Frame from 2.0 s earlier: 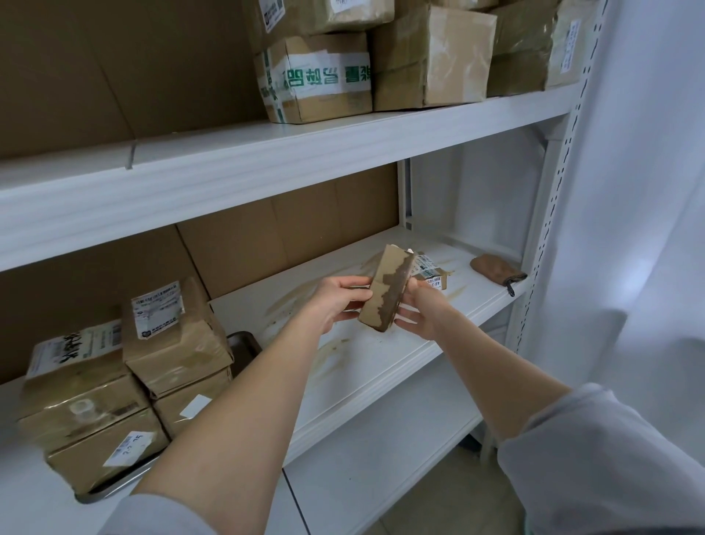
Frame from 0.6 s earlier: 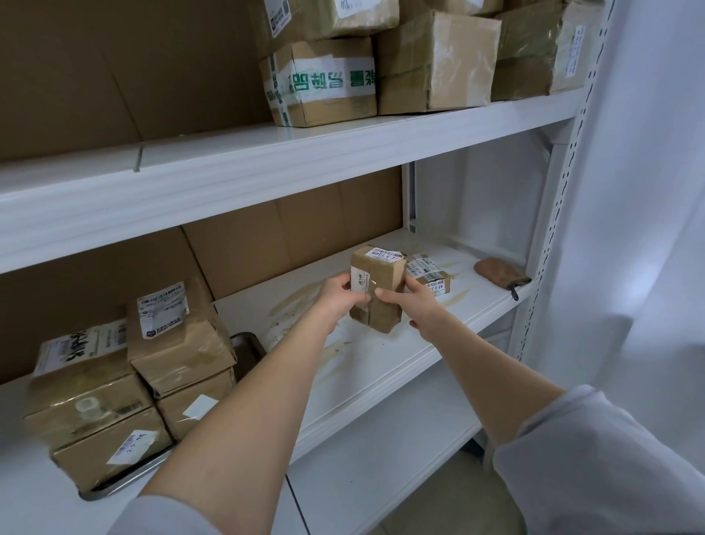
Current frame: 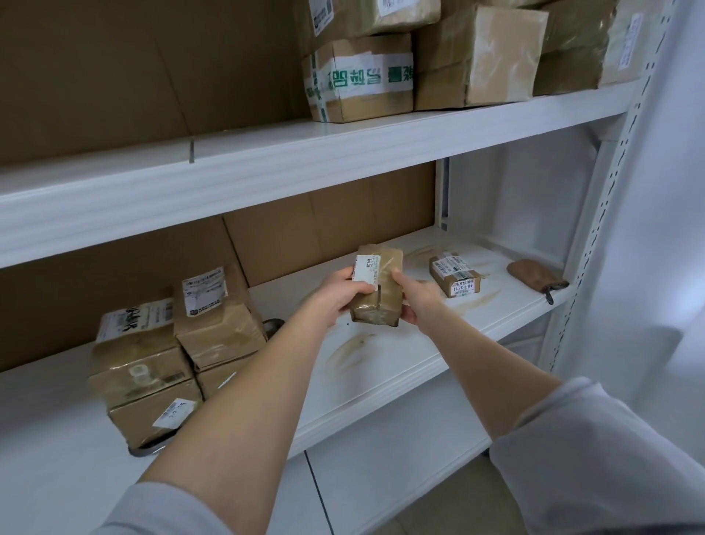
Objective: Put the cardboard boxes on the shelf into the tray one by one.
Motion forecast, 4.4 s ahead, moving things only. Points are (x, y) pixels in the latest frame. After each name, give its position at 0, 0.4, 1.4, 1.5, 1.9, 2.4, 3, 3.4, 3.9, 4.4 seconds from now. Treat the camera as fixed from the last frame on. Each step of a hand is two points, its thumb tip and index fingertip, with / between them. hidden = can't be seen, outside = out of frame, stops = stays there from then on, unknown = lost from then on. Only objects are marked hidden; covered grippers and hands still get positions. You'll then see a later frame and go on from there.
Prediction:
taped cardboard box with small white label: (377, 285) (321, 264) (137, 299) (142, 300) (149, 307) (134, 311) stops
left hand: (374, 291)/(372, 273) (306, 271)/(293, 254) (84, 309)/(93, 289) (87, 310)/(100, 292) (88, 315)/(106, 304) (206, 264)/(206, 256) (358, 276)/(359, 269) (411, 281)/(419, 284) (448, 284)/(442, 288) (439, 276)/(430, 280)
right hand: (388, 272)/(392, 285) (330, 268)/(336, 262) (149, 301)/(171, 292) (153, 298)/(175, 289) (167, 302)/(185, 292) (236, 259)/(243, 285) (398, 282)/(402, 279) (456, 290)/(457, 292) (463, 283)/(496, 276) (439, 279)/(475, 264)

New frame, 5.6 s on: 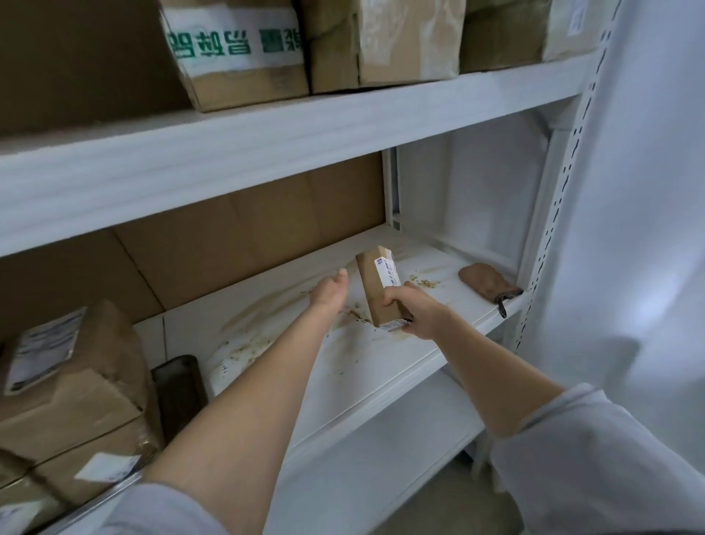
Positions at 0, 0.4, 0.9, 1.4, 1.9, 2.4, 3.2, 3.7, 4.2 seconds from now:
small cardboard box with barcode labels: (382, 287) (381, 298) (365, 306) (338, 308) (312, 309) (299, 314) (293, 317) (288, 311) (271, 309)
left hand: (339, 268)/(339, 283) (347, 278)/(341, 291) (362, 323)/(339, 308) (324, 324)/(304, 295) (287, 308)/(296, 288) (275, 315)/(289, 295) (282, 334)/(282, 314) (296, 332)/(286, 312) (246, 312)/(267, 319)
right hand: (385, 305)/(389, 296) (375, 329)/(386, 303) (349, 346)/(394, 303) (315, 338)/(358, 307) (299, 314)/(313, 322) (311, 304)/(316, 327) (323, 320)/(320, 327) (320, 305)/(312, 306) (309, 303)/(319, 317)

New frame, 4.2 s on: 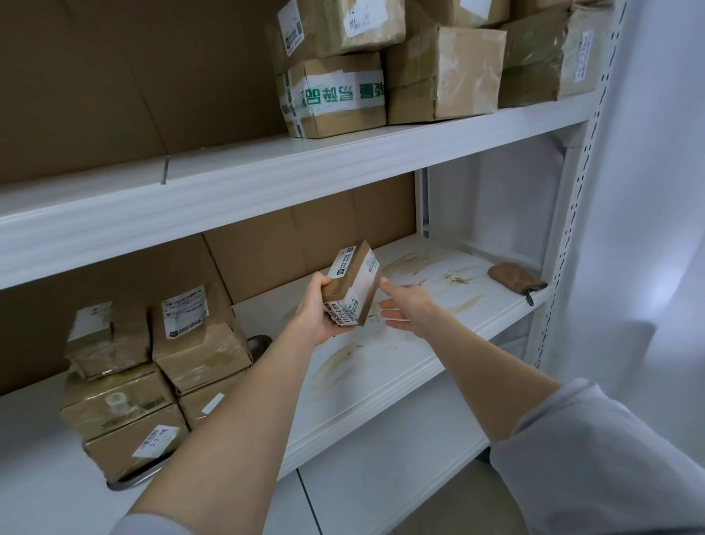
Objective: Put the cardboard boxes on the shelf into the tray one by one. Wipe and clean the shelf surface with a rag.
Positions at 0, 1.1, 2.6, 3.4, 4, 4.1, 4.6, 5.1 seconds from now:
small cardboard box with barcode labels: (351, 283) (347, 290) (179, 294) (179, 304) (181, 304) (181, 306) (173, 307) (173, 307)
left hand: (335, 284)/(350, 290) (337, 294)/(337, 288) (158, 288)/(167, 285) (145, 300)/(146, 284) (154, 293)/(151, 283) (153, 278)/(147, 265) (291, 278)/(293, 277) (423, 287)/(430, 280)
right hand: (381, 279)/(383, 294) (361, 286)/(359, 291) (177, 288)/(182, 277) (191, 288)/(193, 271) (198, 285)/(199, 274) (210, 281)/(202, 281) (317, 261)/(311, 286) (450, 290)/(451, 281)

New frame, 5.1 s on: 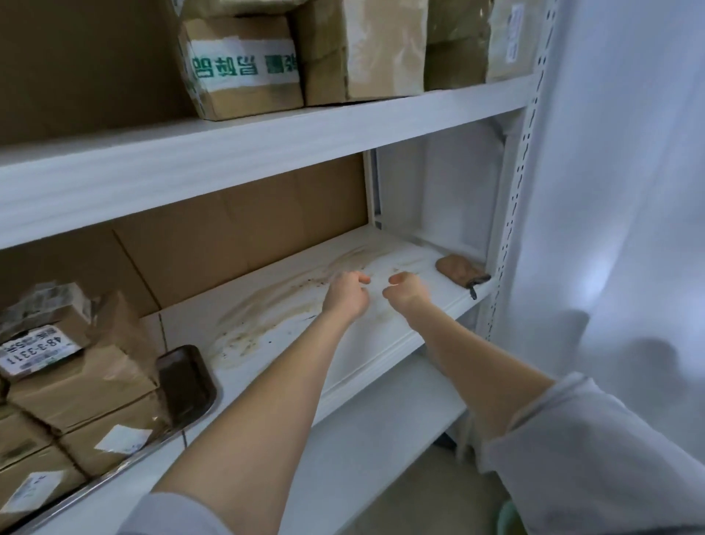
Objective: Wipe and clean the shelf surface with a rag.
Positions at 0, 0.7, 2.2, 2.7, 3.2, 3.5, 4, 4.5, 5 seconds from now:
brown rag: (462, 270) (454, 260) (429, 273) (467, 270) (406, 289) (456, 268) (381, 270) (452, 268) (392, 311)
left hand: (358, 287)/(367, 279) (423, 267)/(423, 263) (394, 266)/(398, 258) (398, 265)/(398, 256) (398, 267)/(397, 257) (389, 272)/(389, 264) (355, 268)/(361, 277) (375, 274)/(379, 269) (374, 284)/(379, 277)
right hand: (387, 290)/(389, 280) (452, 271)/(451, 261) (428, 280)/(422, 279) (465, 279)/(458, 274) (398, 293)/(400, 301) (459, 279)/(454, 275) (389, 284)/(379, 278) (456, 283)/(442, 276) (404, 316)/(399, 318)

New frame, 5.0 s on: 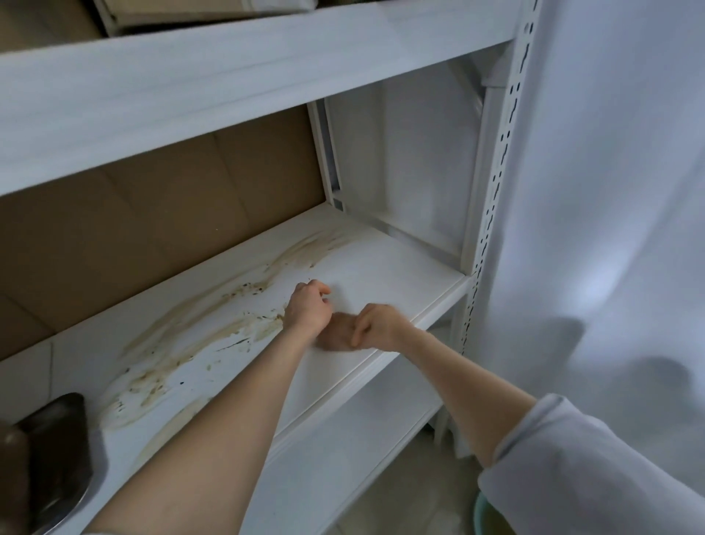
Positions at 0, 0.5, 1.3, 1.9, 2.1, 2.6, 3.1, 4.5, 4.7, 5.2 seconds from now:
brown rag: (340, 331) (324, 293) (288, 306) (294, 316) (294, 316) (294, 316) (294, 316) (366, 251) (374, 235) (302, 274)
metal tray: (53, 461) (53, 461) (53, 461) (53, 461) (53, 461) outside outside hidden hidden hidden
left hand: (316, 298)/(324, 286) (275, 312)/(285, 303) (219, 344)/(227, 333) (98, 458)/(108, 431) (72, 484)/(88, 462) (17, 512)/(42, 485) outside/(3, 486) (311, 284)/(313, 266) (301, 268)/(302, 261) (290, 255)/(286, 251)
right hand: (354, 340)/(350, 340) (334, 311)/(326, 296) (303, 319)/(282, 306) (121, 419)/(111, 430) (95, 447)/(90, 458) (55, 434)/(59, 445) (122, 405)/(115, 412) (374, 270)/(376, 260) (375, 255)/(379, 241) (304, 277)/(302, 280)

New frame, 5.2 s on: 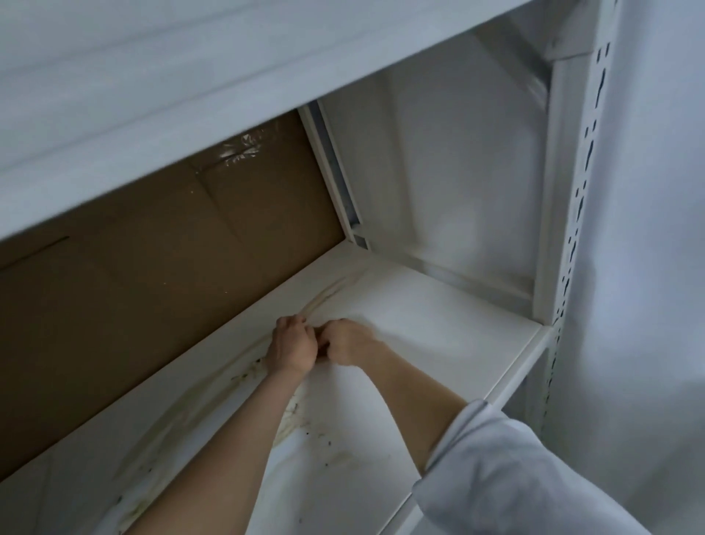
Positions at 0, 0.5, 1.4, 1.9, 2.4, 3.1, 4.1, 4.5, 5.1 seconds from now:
brown rag: (323, 340) (375, 264) (344, 268) (390, 283) (366, 377) (382, 419) (418, 382) (364, 443) (380, 488)
left hand: (304, 321)/(301, 314) (296, 316)/(294, 310) (274, 314)/(275, 312) (327, 307)/(327, 304) (348, 322)/(348, 324) (363, 356)/(365, 356) (345, 372)/(350, 373) (295, 447)/(307, 456) (270, 513)/(274, 476)
right hand: (324, 347)/(323, 348) (373, 285)/(379, 271) (346, 288)/(348, 276) (404, 299)/(403, 285) (368, 386)/(361, 378) (393, 434)/(388, 425) (429, 399)/(434, 384) (392, 467)/(388, 439) (400, 477)/(402, 462)

